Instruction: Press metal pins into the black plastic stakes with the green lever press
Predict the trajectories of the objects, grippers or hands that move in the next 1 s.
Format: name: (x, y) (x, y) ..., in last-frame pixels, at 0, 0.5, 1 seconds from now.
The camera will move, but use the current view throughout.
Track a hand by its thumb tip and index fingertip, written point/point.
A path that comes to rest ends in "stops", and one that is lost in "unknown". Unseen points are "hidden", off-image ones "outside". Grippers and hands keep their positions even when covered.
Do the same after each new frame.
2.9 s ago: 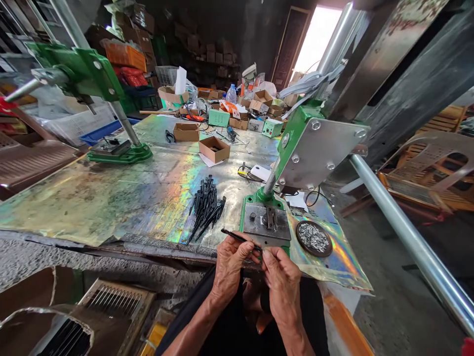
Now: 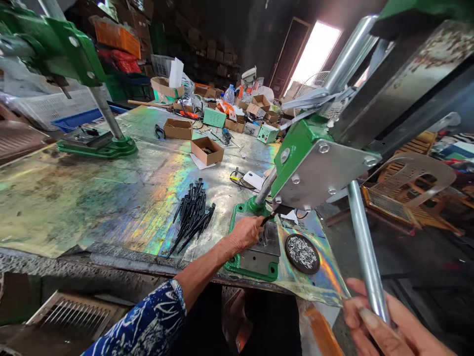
steel press lever with red knob: hidden (347, 247) (339, 240)

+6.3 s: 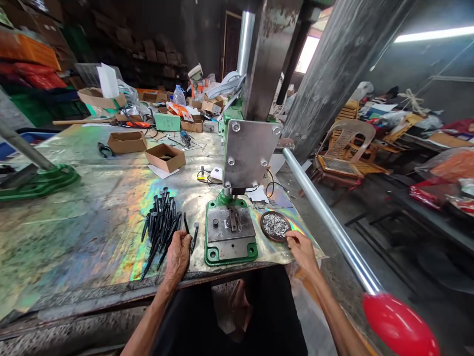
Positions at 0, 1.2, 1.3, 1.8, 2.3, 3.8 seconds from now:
black plastic stake: (186, 225) (168, 238) (172, 239) (195, 252) (204, 256) (208, 256)
left hand: (189, 235)/(188, 235) (178, 240)/(174, 238) (182, 242)/(178, 240) (206, 257)/(201, 253) (216, 258)/(211, 254) (223, 255)/(222, 250)
right hand: (284, 230)/(285, 230) (279, 226)/(282, 231) (280, 225)/(282, 231) (248, 242)/(250, 243) (233, 253)/(234, 258) (230, 249)/(233, 256)

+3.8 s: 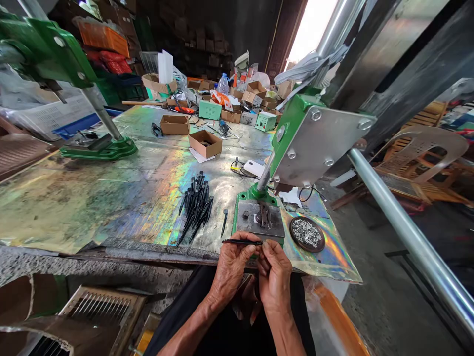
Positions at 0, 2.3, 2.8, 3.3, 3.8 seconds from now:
black plastic stake: (241, 242) (267, 204) (272, 203) (276, 205) (271, 204)
steel press lever with red knob: (411, 237) hidden (346, 219) (343, 217) (341, 215)
left hand: (258, 246)/(257, 241) (259, 217)/(267, 212) (260, 216)/(268, 210) (263, 219)/(269, 211) (265, 214)/(267, 210)

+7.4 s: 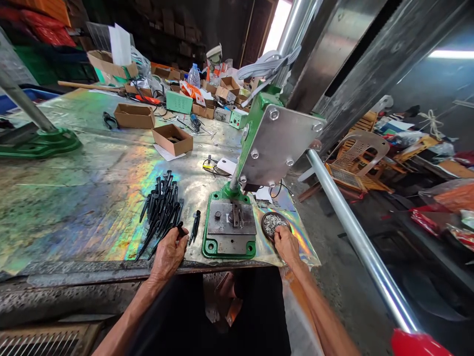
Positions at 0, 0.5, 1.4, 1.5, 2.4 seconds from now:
black plastic stake: (180, 230) (175, 233) (219, 251) (218, 251) (222, 239)
left hand: (188, 236)/(187, 234) (186, 235)/(184, 234) (225, 252)/(226, 251) (225, 253)/(225, 251) (230, 241)/(231, 241)
right hand: (272, 231)/(274, 231) (275, 228)/(277, 231) (241, 263)/(240, 273) (241, 263)/(239, 274) (237, 248)/(239, 258)

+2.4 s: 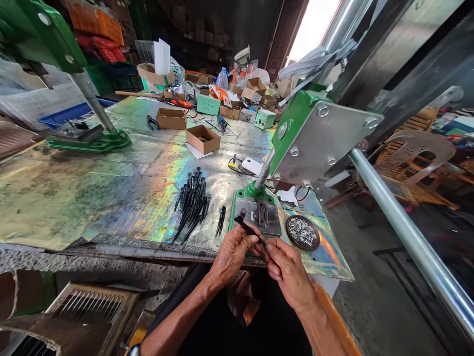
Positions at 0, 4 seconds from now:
black plastic stake: (251, 232) (267, 203)
left hand: (260, 236)/(260, 236) (258, 215)/(263, 208)

